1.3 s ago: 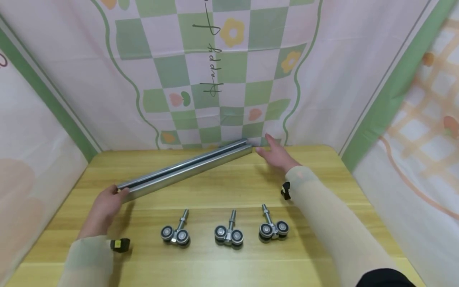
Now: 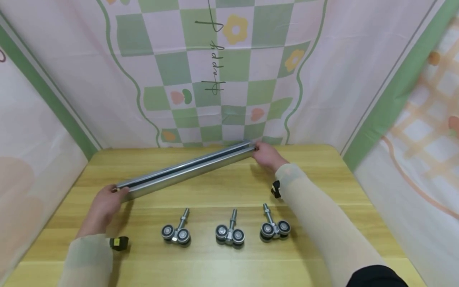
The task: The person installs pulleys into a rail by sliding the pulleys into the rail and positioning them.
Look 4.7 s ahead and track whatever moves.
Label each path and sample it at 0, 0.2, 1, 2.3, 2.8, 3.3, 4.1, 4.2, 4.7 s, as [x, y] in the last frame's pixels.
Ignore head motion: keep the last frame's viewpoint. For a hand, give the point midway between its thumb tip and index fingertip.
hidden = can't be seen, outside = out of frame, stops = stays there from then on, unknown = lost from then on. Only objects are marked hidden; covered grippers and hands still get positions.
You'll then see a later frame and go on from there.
long metal channel rail: [190, 168] [190, 168] [188, 172] [199, 167] [204, 168] [206, 171] [208, 174] [208, 174] [209, 179]
left hand: [129, 185] [132, 187] [135, 191] [148, 177] [154, 173] [155, 174] [156, 176] [156, 177] [156, 181]
right hand: [261, 149] [260, 148] [255, 152] [266, 161] [274, 166] [278, 168] [280, 174] [280, 176] [283, 180]

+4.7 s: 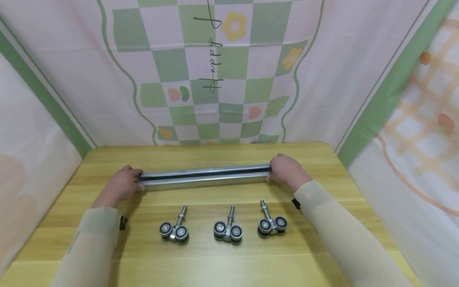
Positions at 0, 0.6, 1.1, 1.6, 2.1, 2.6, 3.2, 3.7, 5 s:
right hand: [280, 178] [281, 181] [281, 178] [280, 175] [275, 192] [274, 202] [272, 203] [272, 203] [275, 205]

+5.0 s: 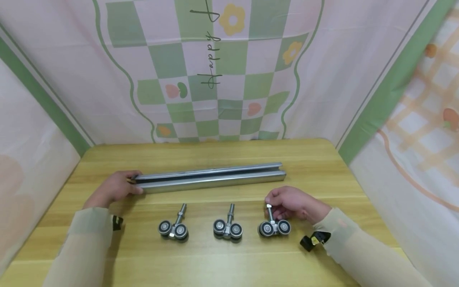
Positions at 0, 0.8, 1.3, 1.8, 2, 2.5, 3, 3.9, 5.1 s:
four-wheel metal pulley with bolt: [273, 224] [274, 215] [272, 212] [272, 214] [272, 214] [271, 215] [272, 214] [287, 201] [310, 187]
right hand: [275, 203] [279, 193] [280, 197] [285, 205] [284, 204] [283, 206] [285, 204] [301, 191] [325, 175]

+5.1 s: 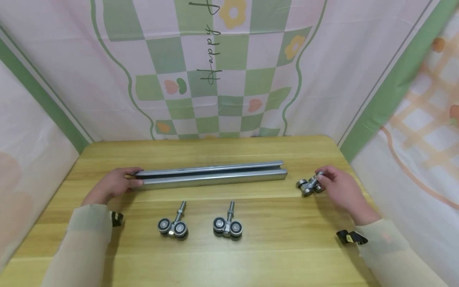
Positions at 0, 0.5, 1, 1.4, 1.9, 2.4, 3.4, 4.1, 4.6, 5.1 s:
four-wheel metal pulley with bolt: [311, 185] [316, 180] [316, 178] [314, 176] [314, 175] [308, 175] [297, 175] [289, 172] [286, 172] [277, 170]
right hand: [326, 174] [333, 169] [332, 167] [331, 165] [330, 164] [325, 165] [310, 164] [301, 162] [300, 160] [290, 161]

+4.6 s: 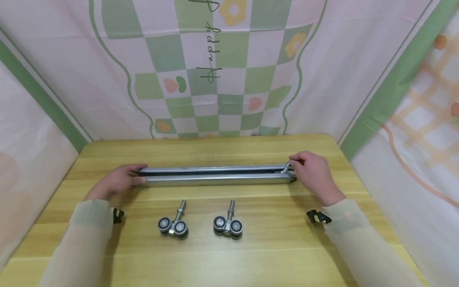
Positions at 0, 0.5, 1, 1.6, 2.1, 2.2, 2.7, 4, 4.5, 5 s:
long metal channel rail: [214, 175] [214, 175] [214, 176] [213, 176] [214, 176] [214, 176] [214, 175] [209, 176] [199, 176] [234, 175]
four-wheel metal pulley with bolt: [286, 171] [277, 169] [267, 169] [261, 169] [253, 170] [251, 170] [239, 170] [213, 171] [203, 171] hidden
right hand: [300, 159] [290, 160] [279, 161] [273, 162] [263, 163] [261, 163] [248, 164] [222, 167] [212, 167] [202, 167]

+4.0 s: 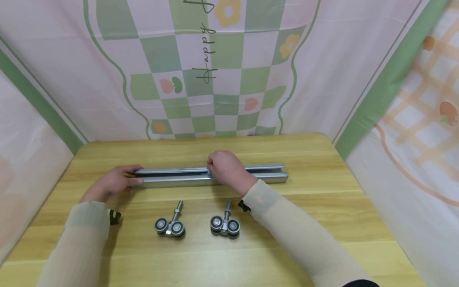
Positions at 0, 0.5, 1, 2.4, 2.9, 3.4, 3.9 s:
long metal channel rail: [206, 176] [196, 177] [230, 175] [214, 175] stops
four-wheel metal pulley with bolt: [209, 171] [199, 171] hidden hidden hidden hidden hidden
right hand: [219, 166] [208, 167] [199, 167] [175, 172] [165, 173] [151, 172] [145, 173]

